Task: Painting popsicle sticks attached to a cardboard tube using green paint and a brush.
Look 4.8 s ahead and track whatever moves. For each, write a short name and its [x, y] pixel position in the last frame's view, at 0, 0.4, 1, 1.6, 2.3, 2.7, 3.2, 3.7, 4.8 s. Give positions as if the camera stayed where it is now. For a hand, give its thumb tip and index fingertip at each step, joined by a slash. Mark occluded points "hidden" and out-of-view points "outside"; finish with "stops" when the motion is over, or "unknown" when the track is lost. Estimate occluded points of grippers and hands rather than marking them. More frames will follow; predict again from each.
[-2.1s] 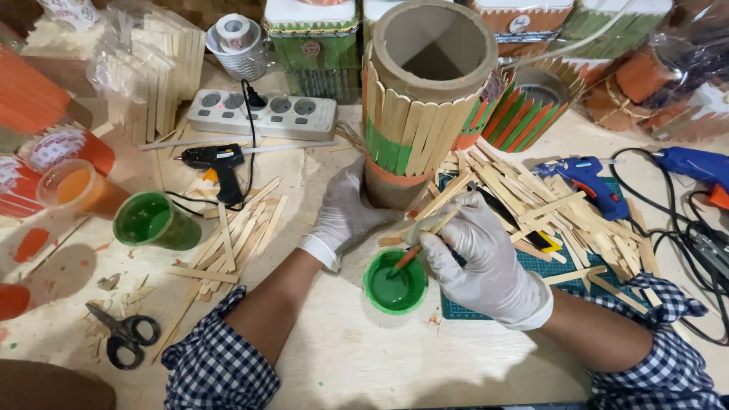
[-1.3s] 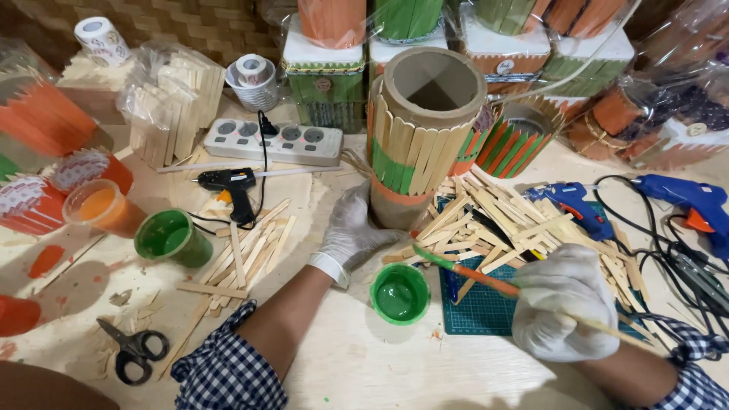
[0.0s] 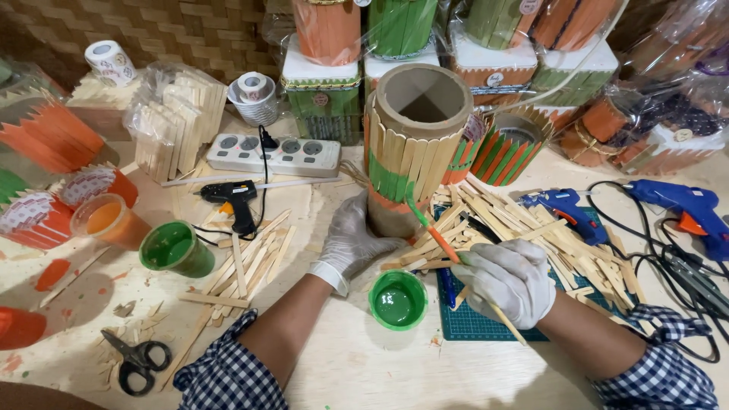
orange-handled paintbrush: [458, 262] [456, 257] [452, 261] [473, 258] [476, 263] [475, 258] [470, 251] [459, 262] [457, 264]
right hand: [473, 279]/[459, 273] [467, 284]/[457, 272] [461, 292]/[450, 270] [491, 299]/[473, 269] [495, 301]/[478, 274] [489, 295]/[474, 268] [479, 292]/[468, 261] [468, 290]/[460, 270] [466, 297]/[458, 277]

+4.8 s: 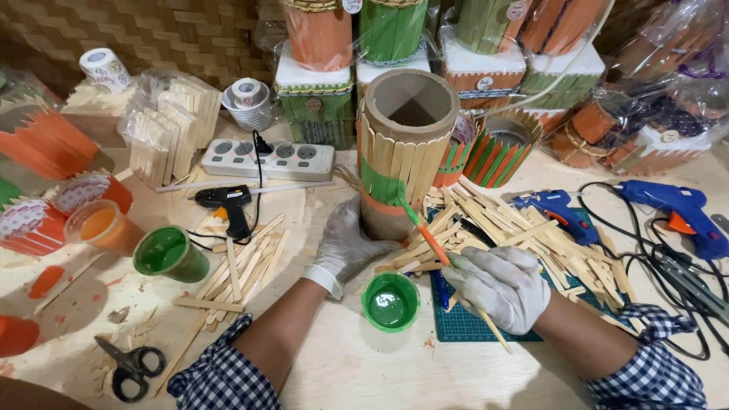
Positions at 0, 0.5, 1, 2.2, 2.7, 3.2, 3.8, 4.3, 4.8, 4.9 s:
orange-handled paintbrush: [449, 264] [452, 269] [452, 271] [465, 258] [462, 263] [467, 267] [487, 274] [553, 293] [528, 272] [526, 266]
right hand: [459, 296]/[451, 277] [459, 301]/[455, 279] [462, 302]/[457, 285] [478, 276]/[470, 264] [473, 287]/[467, 272] [477, 287]/[473, 276] [500, 287]/[491, 281] [577, 328]/[554, 293] [568, 255]/[574, 249] [561, 248]/[553, 241]

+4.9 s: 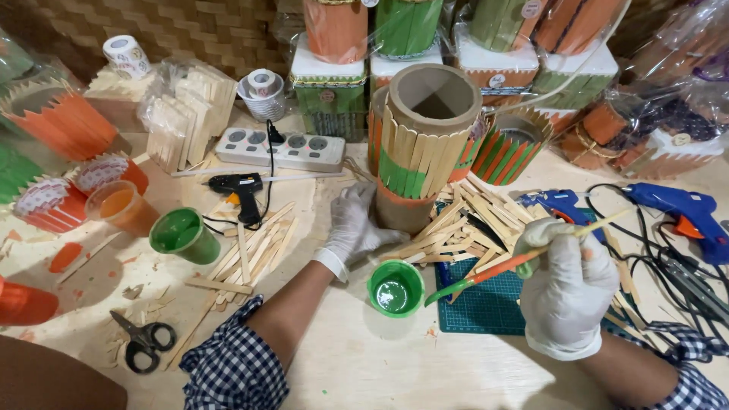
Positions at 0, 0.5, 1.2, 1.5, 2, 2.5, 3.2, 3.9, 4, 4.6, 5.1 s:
orange-handled paintbrush: [526, 257] [468, 258] [428, 271] [448, 264] [458, 295] [478, 261] [481, 231] [520, 250] [514, 244] [480, 243] [478, 244]
left hand: [406, 240]/[375, 181] [419, 239]/[376, 181] [416, 237]/[385, 186] [419, 235]/[385, 183] [417, 228]/[399, 194] [416, 228]/[400, 191] [404, 232]/[391, 194] [409, 231]/[394, 190] [408, 231]/[393, 191] [419, 233]/[394, 186] [411, 231]/[395, 186]
right hand: [562, 242]/[554, 234] [483, 259]/[485, 253] [427, 272]/[423, 267] [463, 262]/[449, 258] [479, 295]/[458, 292] [495, 257]/[495, 248] [507, 209]/[486, 218] [564, 271]/[541, 255] [552, 264]/[530, 251] [498, 277]/[481, 250] [498, 263]/[481, 247]

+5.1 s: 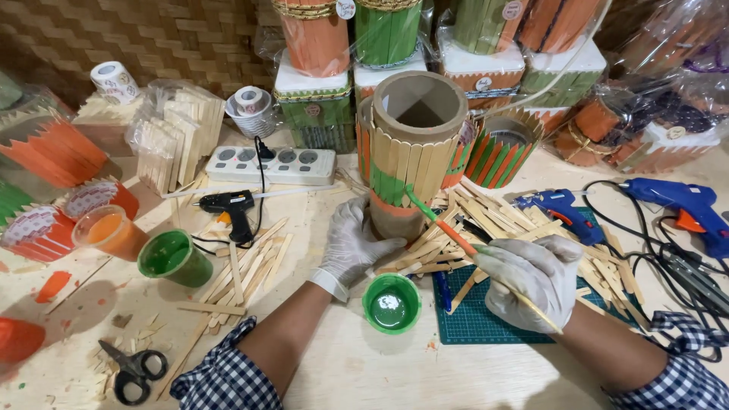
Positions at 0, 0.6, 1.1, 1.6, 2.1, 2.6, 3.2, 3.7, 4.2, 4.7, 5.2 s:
orange-handled paintbrush: [475, 253] [473, 262] [474, 264] [475, 268] [472, 272] [465, 269] [465, 266] [462, 265] [458, 261] [453, 264] [450, 267]
right hand: [496, 272]/[478, 256] [493, 274]/[474, 265] [494, 281]/[477, 266] [495, 285]/[479, 272] [495, 285]/[478, 276] [485, 282]/[467, 274] [486, 288]/[473, 269] [477, 290]/[468, 274] [475, 291]/[464, 270] [467, 292]/[456, 267] [463, 297]/[453, 270]

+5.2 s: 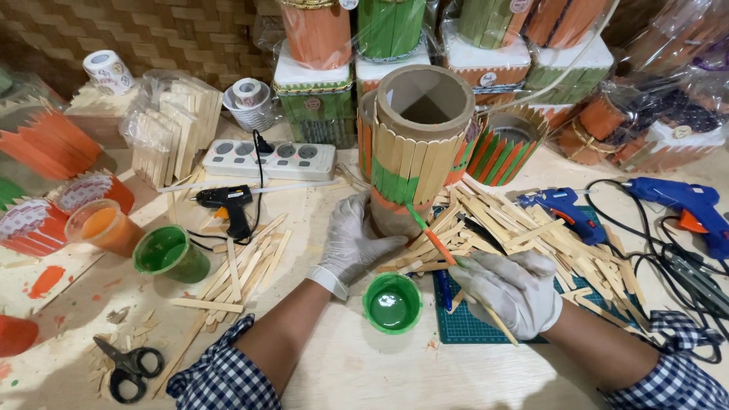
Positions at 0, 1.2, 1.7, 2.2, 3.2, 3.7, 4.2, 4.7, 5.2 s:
orange-handled paintbrush: [454, 265] [472, 270] [466, 270] [462, 274] [464, 259] [693, 295] outside [723, 263] [505, 267]
left hand: [417, 237]/[399, 197] [417, 236]/[399, 198] [417, 236]/[399, 197] [414, 238]/[399, 197] [414, 238]/[393, 196] [413, 242]/[386, 202] [425, 241]/[390, 195] [422, 241]/[391, 197] [431, 250]/[385, 192]
right hand: [468, 295]/[458, 268] [494, 277]/[476, 270] [482, 287]/[470, 274] [487, 290]/[471, 269] [480, 279]/[467, 267] outside/[723, 307] outside outside [528, 294]/[506, 274]

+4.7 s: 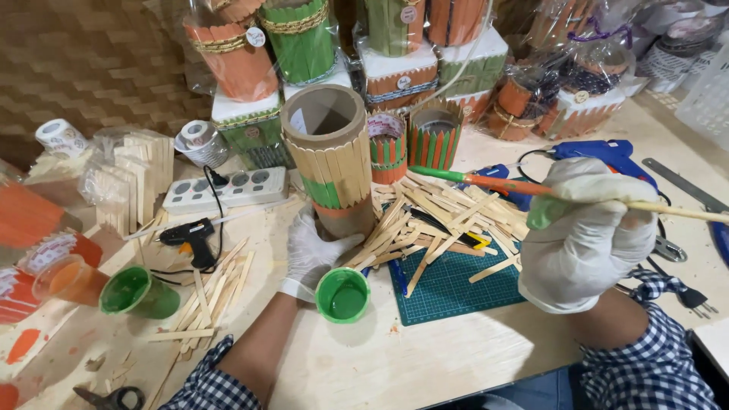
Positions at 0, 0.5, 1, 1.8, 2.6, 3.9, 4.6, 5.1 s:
cardboard tube covered with popsicle sticks: [334, 171] [342, 168] [351, 162] [351, 162] [347, 166] stops
orange-handled paintbrush: [549, 192] [419, 238] [399, 235] [401, 233] [409, 237] [370, 266] [406, 244] [429, 235]
right hand: [611, 207]/[577, 192] [438, 256]/[424, 245] [421, 252]/[403, 240] [419, 256]/[403, 243] [429, 264]/[410, 249] [372, 263]/[368, 273] [419, 232]/[408, 239] [461, 261]/[441, 244]

